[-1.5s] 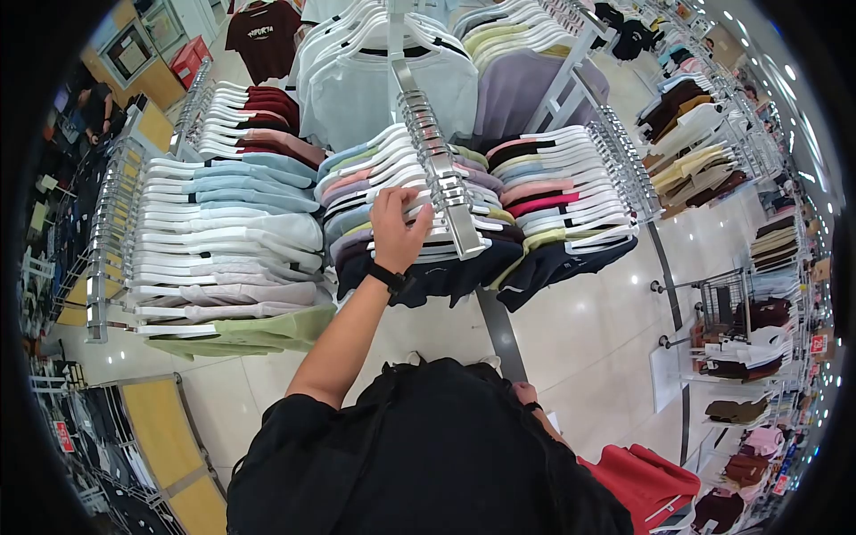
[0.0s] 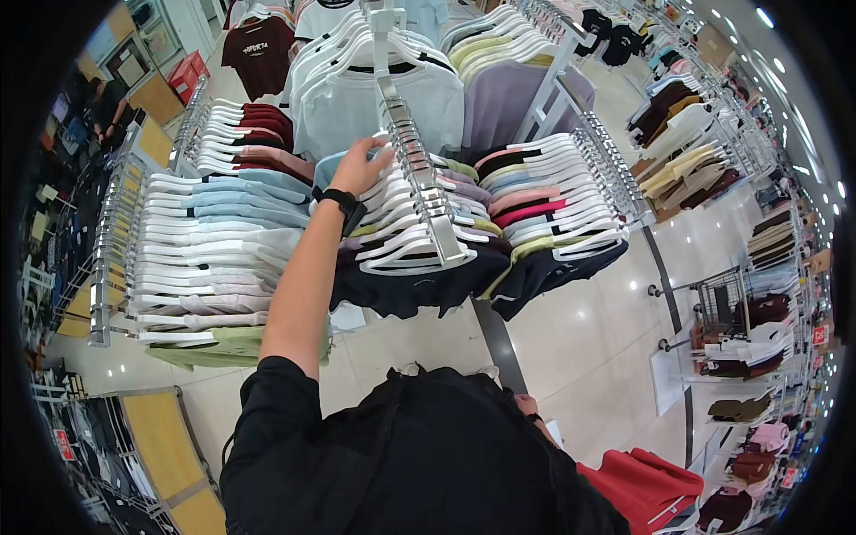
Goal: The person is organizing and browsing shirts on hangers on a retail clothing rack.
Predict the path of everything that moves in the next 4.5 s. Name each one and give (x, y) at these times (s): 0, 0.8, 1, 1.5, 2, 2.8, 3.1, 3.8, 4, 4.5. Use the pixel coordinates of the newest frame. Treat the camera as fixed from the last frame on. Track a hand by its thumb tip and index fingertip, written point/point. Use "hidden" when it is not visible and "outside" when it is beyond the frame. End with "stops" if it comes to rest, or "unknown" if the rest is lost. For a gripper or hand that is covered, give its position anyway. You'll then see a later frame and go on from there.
left hand: (391, 152)/(381, 142) (391, 159)/(385, 151) (393, 159)/(388, 147) (395, 164)/(393, 157) (401, 173)/(398, 165) (402, 178)/(395, 171) (409, 185)/(402, 169) (407, 185)/(391, 168) (408, 183)/(390, 168) (407, 187)/(399, 171)

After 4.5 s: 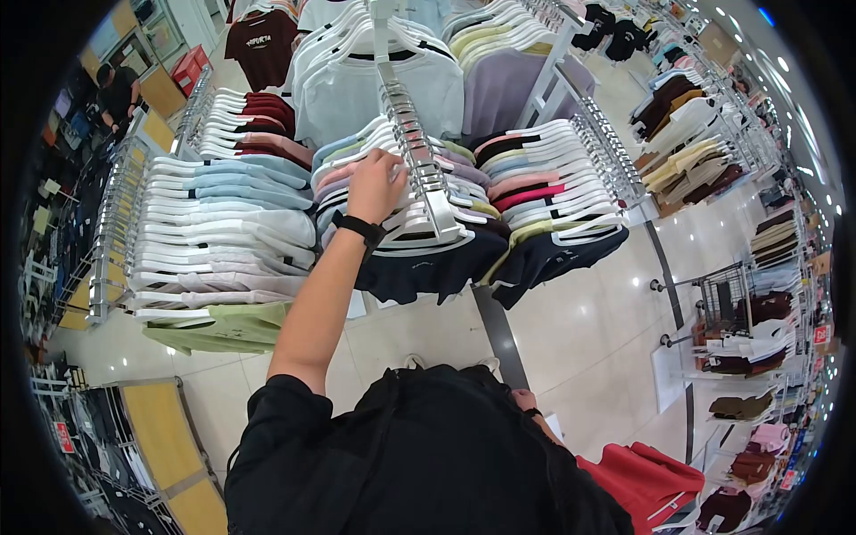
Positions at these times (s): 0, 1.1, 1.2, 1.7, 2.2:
left hand: (405, 168)/(398, 153) (410, 176)/(406, 162) (410, 177)/(406, 161) (406, 181)/(402, 169) (422, 234)/(410, 195)

